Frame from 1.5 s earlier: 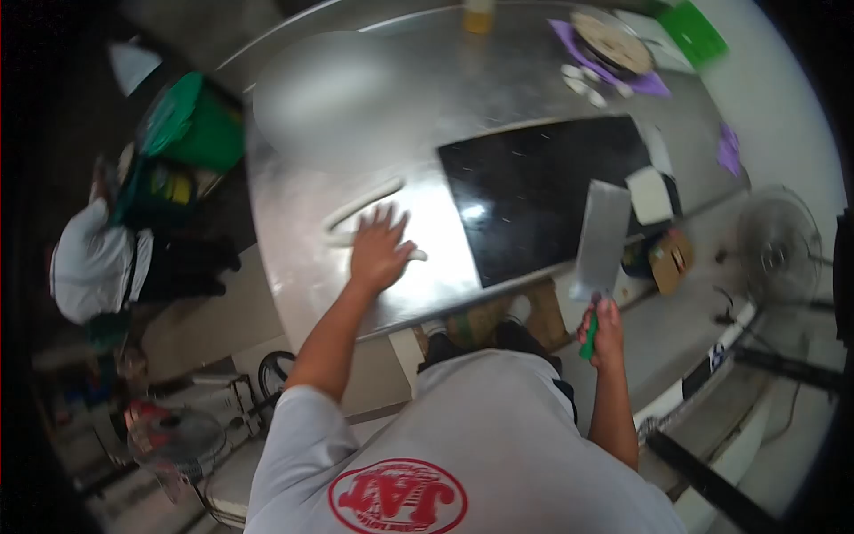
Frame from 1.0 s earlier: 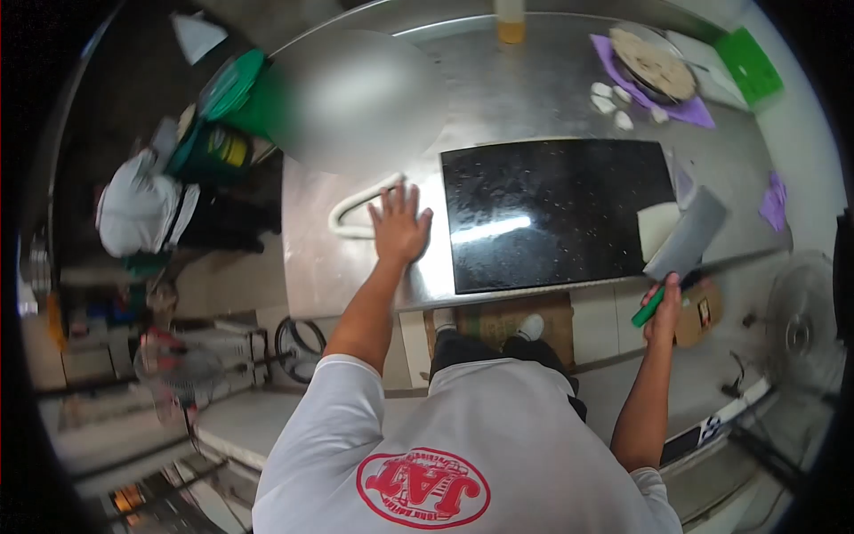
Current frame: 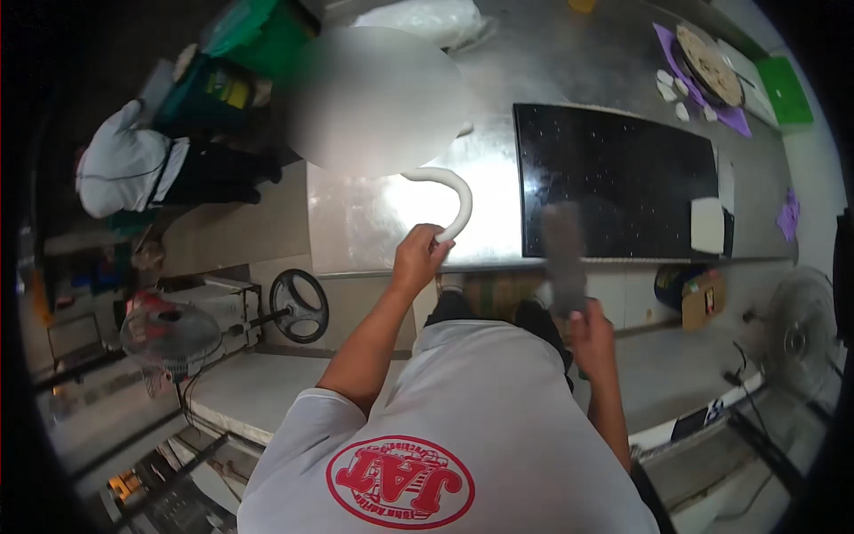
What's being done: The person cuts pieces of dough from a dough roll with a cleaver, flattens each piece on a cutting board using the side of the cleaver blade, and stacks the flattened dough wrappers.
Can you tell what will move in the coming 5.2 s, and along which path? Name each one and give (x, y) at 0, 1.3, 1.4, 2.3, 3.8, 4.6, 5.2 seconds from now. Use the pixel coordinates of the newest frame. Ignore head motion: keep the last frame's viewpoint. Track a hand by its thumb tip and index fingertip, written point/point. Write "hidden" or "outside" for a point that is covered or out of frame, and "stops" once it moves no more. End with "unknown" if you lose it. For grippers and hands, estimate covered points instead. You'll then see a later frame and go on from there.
green-handled cleaver: (566, 267) (702, 243) (692, 250) (594, 268) (622, 272) (610, 248) (589, 248)
long white dough roll: (462, 186) (475, 171) stops
white dough wrapper: hidden hidden hidden (569, 237) (590, 239) (585, 230) (588, 239)
left hand: (451, 246)/(440, 235) (617, 255)/(632, 224) (617, 251)/(634, 219) (608, 265)/(633, 255) (638, 267)/(663, 254) (650, 206)/(663, 186) (593, 229)/(596, 220)
right hand: (575, 314)/(577, 310) (700, 261)/(691, 263) (687, 265)/(679, 267) (587, 279)/(600, 277) (619, 284)/(630, 282) (585, 267)/(599, 277) (581, 274)/(592, 274)

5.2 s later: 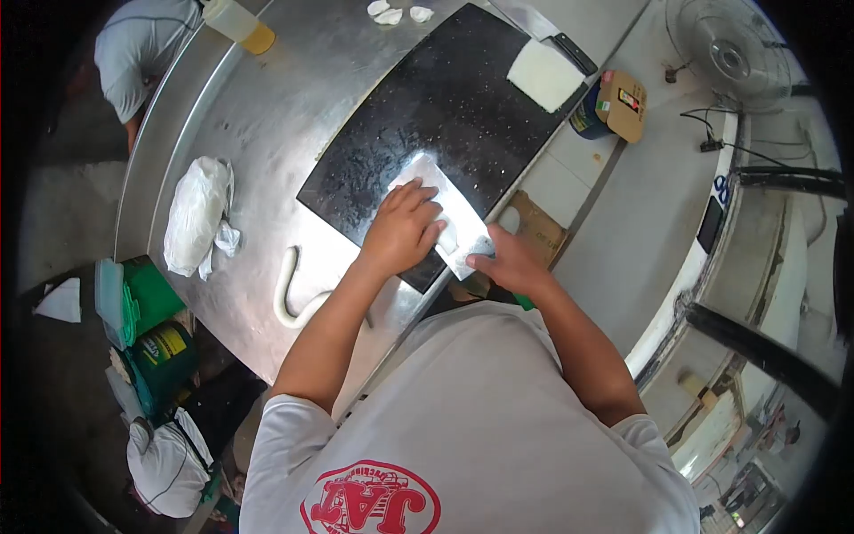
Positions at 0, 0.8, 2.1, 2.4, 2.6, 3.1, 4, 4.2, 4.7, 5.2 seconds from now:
green-handled cleaver: (458, 231) (620, 157) (657, 226) (663, 194) (605, 175) (462, 151) (430, 285) stops
white dough wrapper: (447, 230) (608, 152) (671, 218) (699, 179) (679, 153) (553, 148) (369, 334) (350, 374) (392, 440) (403, 397)
left hand: (438, 222)/(435, 209) (603, 139)/(609, 129) (695, 202)/(699, 198) (697, 160)/(699, 154) (672, 126)/(674, 124) (529, 163)/(532, 134) (362, 352)/(344, 339) (363, 387)/(349, 382) (403, 443)/(397, 444) (404, 397)/(396, 399)
right hand: (471, 260)/(484, 244) (603, 189)/(606, 179) (632, 245)/(634, 242) (641, 230)/(644, 219) (600, 204)/(593, 181) (513, 196)/(518, 180) (390, 343)/(365, 318) (368, 386)/(343, 366) (411, 433)/(377, 424) (416, 395)/(391, 377)

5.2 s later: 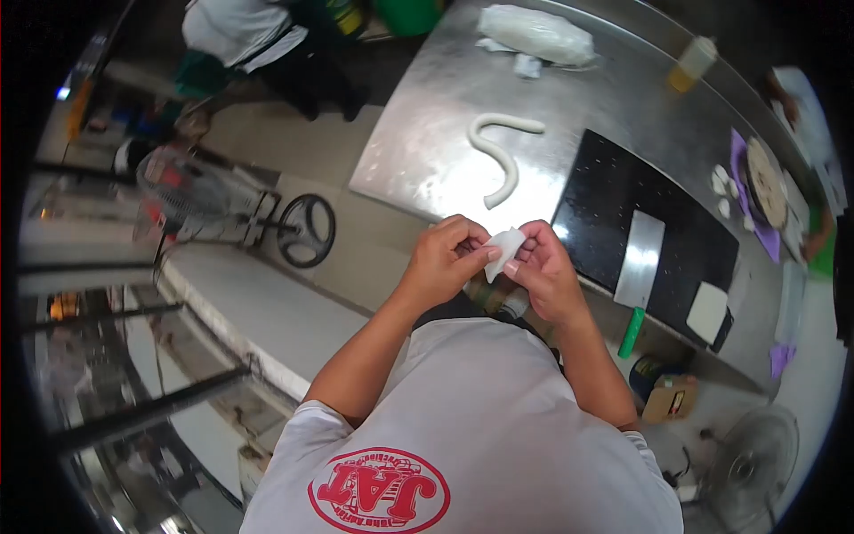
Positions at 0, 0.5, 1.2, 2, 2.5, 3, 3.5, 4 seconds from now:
green-handled cleaver: (639, 271) (639, 271) (639, 271) (639, 271) (651, 280) (684, 338) (703, 316) (510, 216)
white dough wrapper: (503, 251) (447, 225) (426, 234) (471, 237) (666, 278) (724, 243) stops
left hand: (496, 252)/(486, 246) (446, 222)/(447, 206) (422, 236)/(437, 208) (455, 223)/(469, 202) (661, 273)/(673, 268) (710, 234)/(719, 220) (540, 258)/(532, 255) (479, 203)/(474, 193)
right hand: (506, 264)/(513, 236) (457, 239)/(479, 213) (433, 246)/(441, 253) (510, 260)/(519, 242) (618, 321)/(637, 319) (639, 385)/(638, 385) (677, 343)/(666, 344) (527, 290)/(528, 282)

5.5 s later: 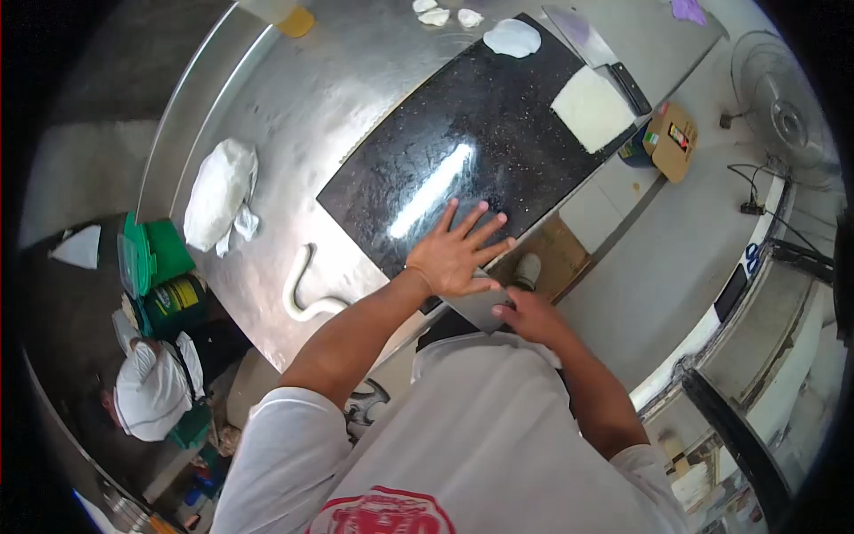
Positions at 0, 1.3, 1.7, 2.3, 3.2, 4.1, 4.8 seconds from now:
green-handled cleaver: (478, 304) (499, 241) (510, 233) (517, 240) (521, 240) (446, 281) (626, 212)
white dough wrapper: hidden (450, 251) (454, 251) (455, 253) (461, 250) (458, 259) (544, 63)
left hand: (495, 285)/(508, 239) (509, 228)/(529, 188) (516, 225)/(529, 182) (521, 223)/(531, 178) (533, 226)/(552, 177) (449, 247)/(456, 224) (527, 51)/(519, 42)
right hand: (499, 305)/(501, 287) (495, 274)/(526, 249) (509, 269)/(533, 244) (512, 270)/(532, 244) (519, 264)/(545, 234) (471, 288)/(487, 272) (621, 251)/(624, 246)

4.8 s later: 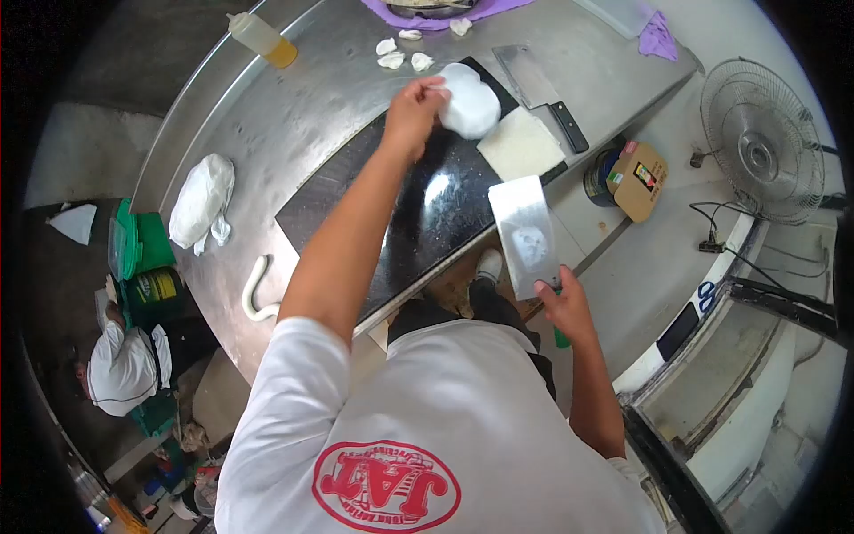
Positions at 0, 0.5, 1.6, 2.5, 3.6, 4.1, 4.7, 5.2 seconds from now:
green-handled cleaver: (527, 246) (521, 174) (382, 348) (400, 320) (428, 292) (434, 289) (442, 264) (442, 266)
white dough wrapper: (468, 107) (451, 90) stops
white dough wrapper: hidden hidden (294, 322) hidden (384, 290) (387, 290) (390, 276) (396, 272)
left hand: (452, 96)/(449, 87) (386, 286)/(385, 274) (294, 316)/(293, 326) (418, 296)/(432, 257) (433, 288)/(455, 254) (444, 278)/(462, 243) (456, 251)/(472, 212) (455, 253)/(477, 215)
right hand: (537, 284)/(544, 279) (532, 203)/(530, 206) (413, 366)/(423, 360) (414, 327)/(422, 313) (427, 313)/(456, 298) (436, 310)/(463, 289) (446, 282)/(470, 258) (442, 285)/(473, 261)

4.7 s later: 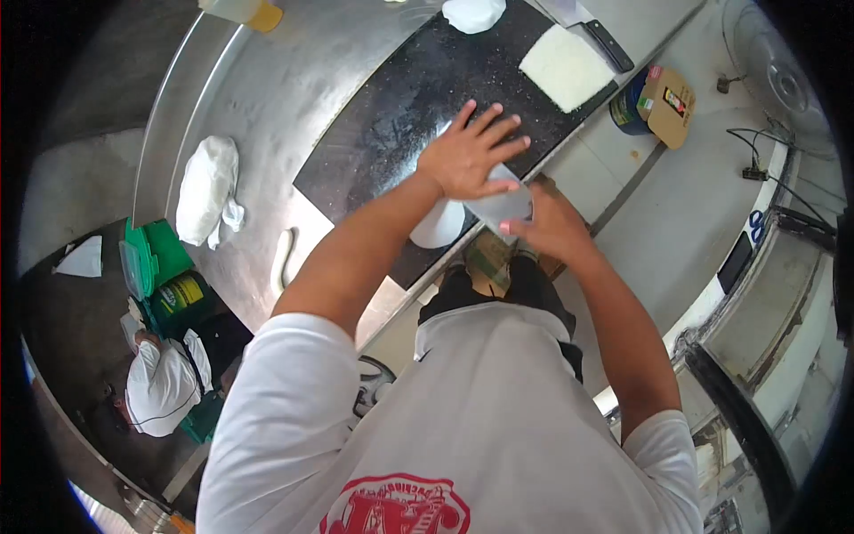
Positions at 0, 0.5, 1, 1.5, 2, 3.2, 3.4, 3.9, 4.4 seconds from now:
green-handled cleaver: (499, 203) (500, 205) (434, 228) (486, 237) (603, 152) (362, 316) (437, 311) (573, 85) (462, 259)
long white dough roll: (279, 271) (279, 271) (279, 271) (279, 271) (279, 271) (288, 294) (281, 289) stops
white dough wrapper: (438, 226) (443, 220) (431, 219) (476, 248) (468, 16) stops
small white dough piece: hidden hidden hidden hidden hidden (324, 326) (336, 299) hidden hidden
left hand: (514, 186)/(525, 140) (513, 188)/(533, 142) (403, 208)/(399, 176) (470, 238)/(475, 219) (440, 38)/(416, 31) (328, 325)/(322, 326) (336, 289)/(339, 299) (479, 196)/(466, 154) (481, 239)/(492, 191)
right hand: (506, 223)/(527, 193) (502, 226)/(531, 196) (434, 262)/(460, 241) (496, 276)/(505, 258) (618, 202)/(621, 196) (404, 325)/(399, 314) (474, 331)/(482, 317) (594, 113)/(586, 118) (477, 257)/(486, 246)

